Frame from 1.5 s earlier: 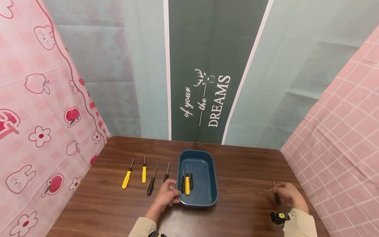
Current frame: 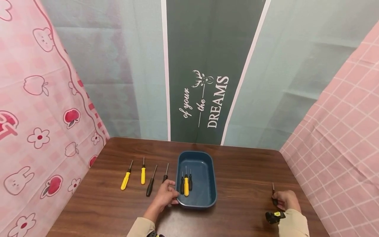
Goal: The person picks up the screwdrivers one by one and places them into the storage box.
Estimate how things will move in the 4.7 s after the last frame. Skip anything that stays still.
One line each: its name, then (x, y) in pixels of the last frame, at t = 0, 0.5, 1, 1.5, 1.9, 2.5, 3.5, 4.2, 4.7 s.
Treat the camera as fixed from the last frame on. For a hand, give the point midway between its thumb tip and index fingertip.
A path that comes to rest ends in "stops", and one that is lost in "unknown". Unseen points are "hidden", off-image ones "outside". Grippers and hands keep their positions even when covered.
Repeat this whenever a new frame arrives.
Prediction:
small black screwdriver: (274, 196) (271, 196) (264, 195) (257, 193) (251, 192) (240, 189) (225, 185) (211, 181) (202, 179)
right hand: (281, 201) (278, 199) (271, 198) (264, 197) (257, 196) (246, 193) (229, 188) (216, 185) (206, 184)

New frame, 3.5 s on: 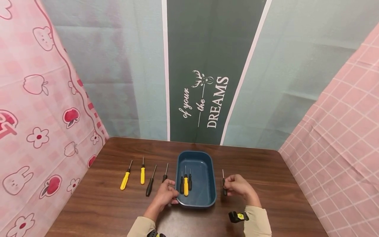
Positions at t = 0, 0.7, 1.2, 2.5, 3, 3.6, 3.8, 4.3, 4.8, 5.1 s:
small black screwdriver: (224, 184) (211, 181) (202, 179) (194, 183) stops
left hand: (180, 192) (180, 192) (180, 192) (180, 191) (178, 190) (176, 190) (174, 188) (170, 185) (169, 183) (167, 183)
right hand: (229, 188) (215, 185) (206, 184) (200, 182) (201, 182) (207, 186) (209, 187) (214, 192) (220, 193) (220, 197)

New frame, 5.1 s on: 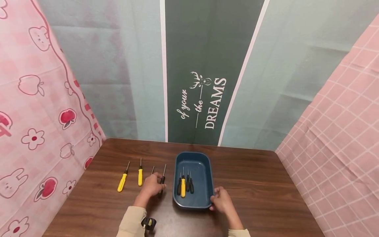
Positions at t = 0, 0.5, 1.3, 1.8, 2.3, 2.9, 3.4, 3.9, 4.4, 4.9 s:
thick black screwdriver: (162, 181) (162, 182) (163, 182) (164, 182) (166, 181) (170, 179) (174, 178) (180, 177) (186, 178) (191, 177)
left hand: (165, 184) (162, 185) (164, 188) (166, 186) (168, 185) (172, 184) (177, 183) (182, 183) (188, 184) (193, 183)

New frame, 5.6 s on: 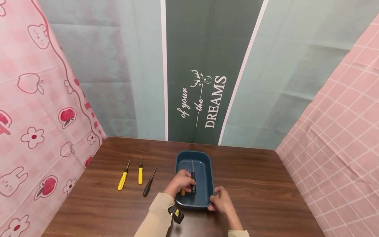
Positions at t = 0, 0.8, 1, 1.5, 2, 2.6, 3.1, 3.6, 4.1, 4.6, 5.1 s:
thick black screwdriver: (193, 178) (203, 181) stops
left hand: (196, 184) (198, 182) (199, 181) (195, 178) (185, 177) (171, 178) (164, 180) (157, 182) (149, 184) (148, 188) (150, 189)

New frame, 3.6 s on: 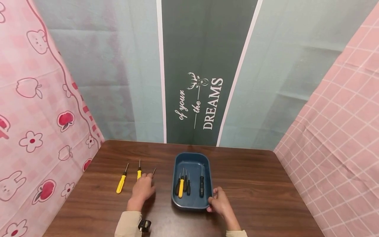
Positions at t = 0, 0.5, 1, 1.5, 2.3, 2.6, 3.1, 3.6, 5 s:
long black screwdriver: (153, 173) (153, 173) (148, 184) (148, 184) (152, 185) (151, 185) (155, 184) (161, 183) (180, 181)
left hand: (156, 184) (147, 187) (147, 190) (149, 191) (153, 190) (153, 190) (157, 189) (164, 187) (184, 185)

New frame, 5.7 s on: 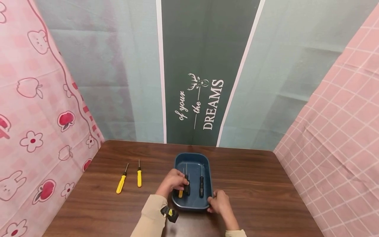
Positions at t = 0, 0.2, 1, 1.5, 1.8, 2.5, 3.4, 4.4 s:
long black screwdriver: (187, 180) (188, 180) (192, 180) (196, 181) stops
left hand: (190, 184) (192, 184) (196, 183) (193, 182) (195, 181) (195, 179) (186, 179) (171, 180)

